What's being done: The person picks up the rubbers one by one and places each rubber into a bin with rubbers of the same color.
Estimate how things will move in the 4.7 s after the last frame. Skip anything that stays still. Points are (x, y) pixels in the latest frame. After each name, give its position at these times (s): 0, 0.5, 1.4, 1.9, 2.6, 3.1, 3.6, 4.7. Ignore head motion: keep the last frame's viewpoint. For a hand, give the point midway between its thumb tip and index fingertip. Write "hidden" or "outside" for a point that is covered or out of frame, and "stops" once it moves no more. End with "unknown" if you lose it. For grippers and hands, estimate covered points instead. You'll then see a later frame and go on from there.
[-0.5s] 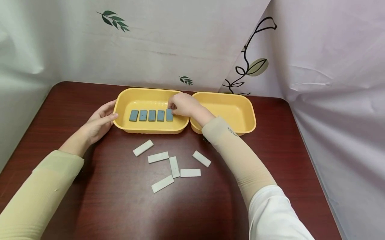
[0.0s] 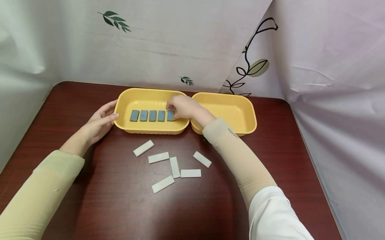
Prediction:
right hand: (166, 114) (166, 116) (165, 114) (174, 106) (219, 98) (245, 104) (253, 111) (250, 116)

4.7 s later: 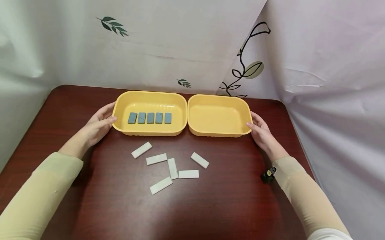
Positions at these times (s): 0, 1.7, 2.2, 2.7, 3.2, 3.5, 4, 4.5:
left hand: (112, 110) (109, 120) (105, 135) (115, 145) (128, 149) (133, 150) (140, 149) (142, 149)

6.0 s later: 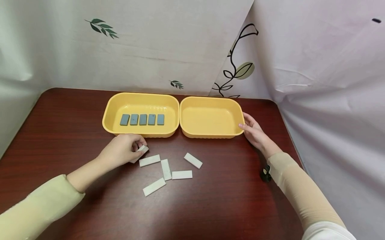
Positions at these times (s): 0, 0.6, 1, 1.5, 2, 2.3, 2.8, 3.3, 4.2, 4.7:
white rubber: (141, 151) (147, 143) (159, 133) (173, 117) (185, 110) (191, 112) (193, 118) stops
left hand: (140, 151) (143, 140) (156, 127) (170, 112) (183, 104) (188, 106) (192, 111) stops

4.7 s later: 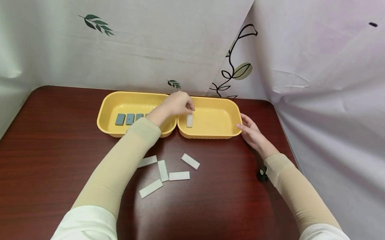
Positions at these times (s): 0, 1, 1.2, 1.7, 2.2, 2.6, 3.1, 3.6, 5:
left hand: (190, 112) (187, 109) (187, 108) (189, 110) (184, 110) (175, 116) (159, 131) (149, 150) (144, 164)

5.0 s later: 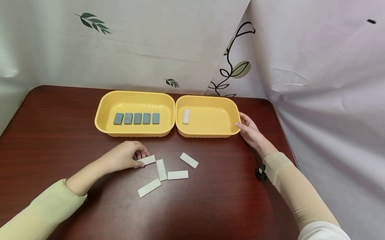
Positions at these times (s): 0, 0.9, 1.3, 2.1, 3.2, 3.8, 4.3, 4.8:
white rubber: (146, 161) (149, 161) (166, 145) (190, 115) (196, 116) stops
left hand: (142, 163) (147, 161) (162, 142) (187, 110) (193, 110) stops

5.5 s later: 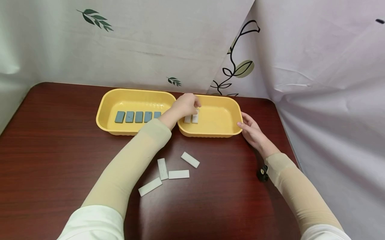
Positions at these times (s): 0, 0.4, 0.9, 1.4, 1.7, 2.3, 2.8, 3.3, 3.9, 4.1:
left hand: (195, 109) (196, 113) (197, 117) (196, 116) (195, 116) (196, 117) (196, 117) (197, 114) (190, 114) (186, 121)

